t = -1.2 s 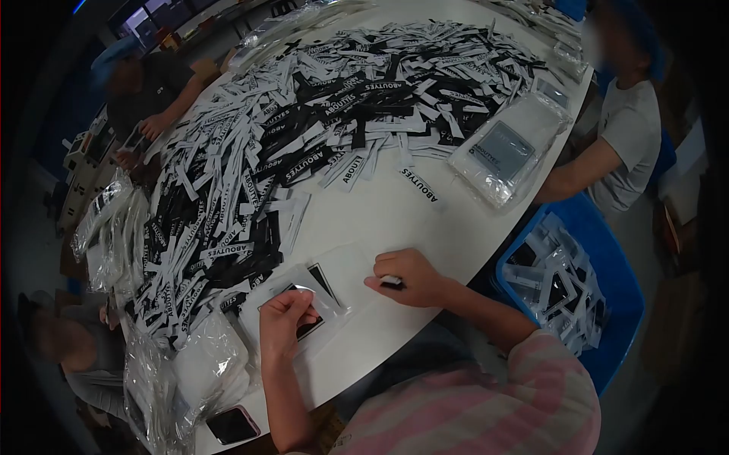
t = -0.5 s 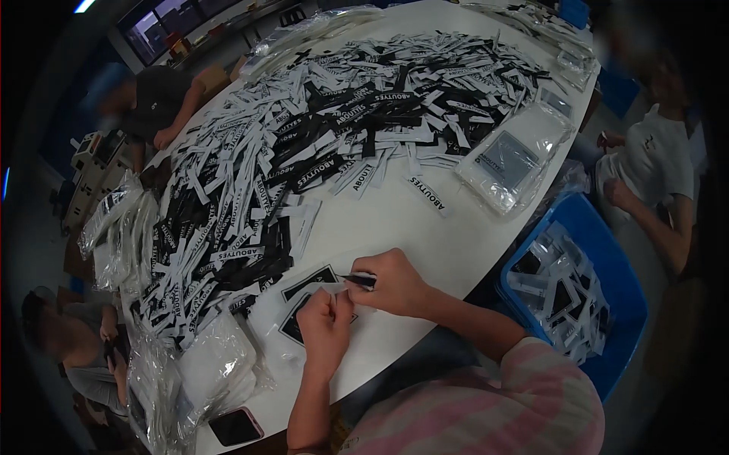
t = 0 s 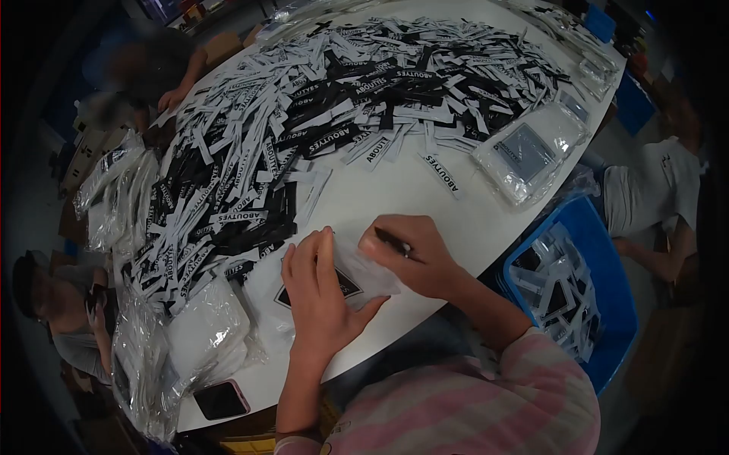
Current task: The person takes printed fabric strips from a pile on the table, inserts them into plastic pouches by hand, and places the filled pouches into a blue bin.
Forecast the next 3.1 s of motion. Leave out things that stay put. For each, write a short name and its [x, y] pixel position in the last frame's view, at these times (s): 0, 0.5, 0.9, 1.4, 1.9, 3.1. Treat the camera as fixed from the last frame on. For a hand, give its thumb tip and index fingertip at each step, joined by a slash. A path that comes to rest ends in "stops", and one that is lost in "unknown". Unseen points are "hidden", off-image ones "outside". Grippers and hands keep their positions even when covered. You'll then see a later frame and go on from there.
translucent plastic pouch with black label: [345, 283] [331, 281] [334, 282] [333, 272] [348, 288] [348, 336]
small bunch of black and white printed fabric strips: [393, 242] [391, 266] [368, 256] [346, 271] [346, 286] [345, 341]
left hand: [379, 295]/[331, 233] [368, 300]/[305, 232] [367, 298]/[311, 239] [361, 281]/[297, 226] [327, 283]/[322, 271] [311, 381]/[312, 372]
right hand: [369, 244]/[372, 246] [402, 260]/[397, 248] [366, 245]/[367, 223] [358, 282]/[343, 256] [369, 271]/[362, 262] [310, 273]/[309, 278]

